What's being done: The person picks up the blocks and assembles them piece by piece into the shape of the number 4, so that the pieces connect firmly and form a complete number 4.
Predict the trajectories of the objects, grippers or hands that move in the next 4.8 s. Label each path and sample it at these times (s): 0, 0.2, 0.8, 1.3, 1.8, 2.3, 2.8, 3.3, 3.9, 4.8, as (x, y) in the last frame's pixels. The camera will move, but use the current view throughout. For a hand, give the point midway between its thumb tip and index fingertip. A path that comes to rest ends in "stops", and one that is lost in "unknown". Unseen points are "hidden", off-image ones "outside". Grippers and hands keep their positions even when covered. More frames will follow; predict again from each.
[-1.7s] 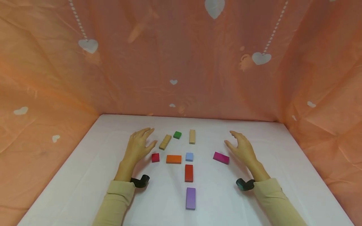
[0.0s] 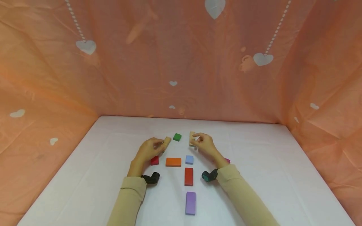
right hand: (190, 139) (186, 138) (178, 136) stops

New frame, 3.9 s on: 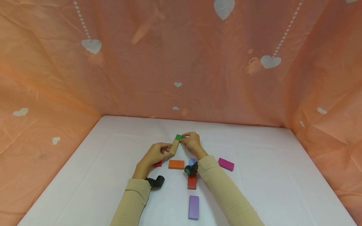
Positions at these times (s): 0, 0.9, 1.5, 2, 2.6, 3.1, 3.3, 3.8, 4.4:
left hand: (170, 150) (171, 150) (170, 150) (169, 150) (163, 152) (157, 157) (156, 159) (154, 162) (154, 162)
right hand: (179, 138) (179, 138) (180, 138) (181, 143) (184, 148) (184, 152) (183, 153) (183, 157) (181, 162)

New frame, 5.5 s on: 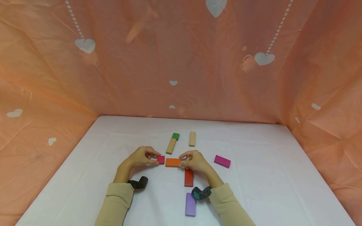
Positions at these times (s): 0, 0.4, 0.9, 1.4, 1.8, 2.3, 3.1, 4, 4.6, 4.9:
small crimson square block: (161, 160) (162, 160) (163, 159) (164, 159) (165, 158) (166, 157) stops
left hand: (157, 160) (158, 160) (159, 159) (160, 159) (161, 158) (162, 158) (162, 157) (163, 157) (165, 157) (168, 157)
right hand: (177, 163) (177, 163) (178, 163) (179, 162) (179, 162) (181, 161) (181, 160) stops

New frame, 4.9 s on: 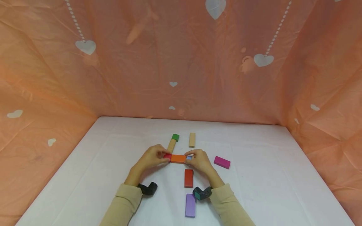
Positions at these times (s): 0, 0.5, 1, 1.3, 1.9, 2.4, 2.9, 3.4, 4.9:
right hand: (182, 159) (186, 158) (191, 158) stops

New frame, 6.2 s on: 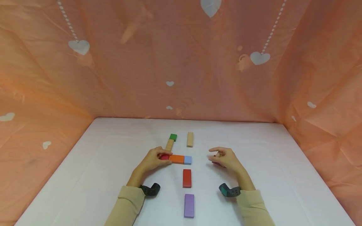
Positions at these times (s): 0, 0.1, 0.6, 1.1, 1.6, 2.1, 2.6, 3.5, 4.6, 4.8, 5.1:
magenta rectangular block: (221, 161) (221, 161) (221, 161) (220, 161) (220, 162) (220, 162) (220, 162) (217, 161) (213, 161) stops
right hand: (207, 156) (209, 156) (217, 158) (222, 161) (223, 164) (223, 164) (223, 163) (219, 161) (216, 161) stops

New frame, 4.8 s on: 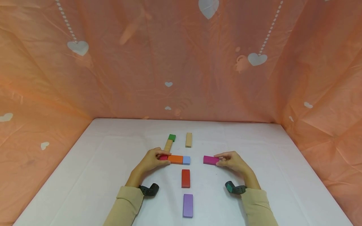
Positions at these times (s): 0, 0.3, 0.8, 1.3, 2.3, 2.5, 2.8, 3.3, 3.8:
magenta rectangular block: (211, 161) (210, 161) (209, 161) (207, 160) (205, 161) (204, 161) stops
right hand: (214, 161) (214, 161) (211, 161) (209, 161) (208, 161) (207, 161) (206, 161) stops

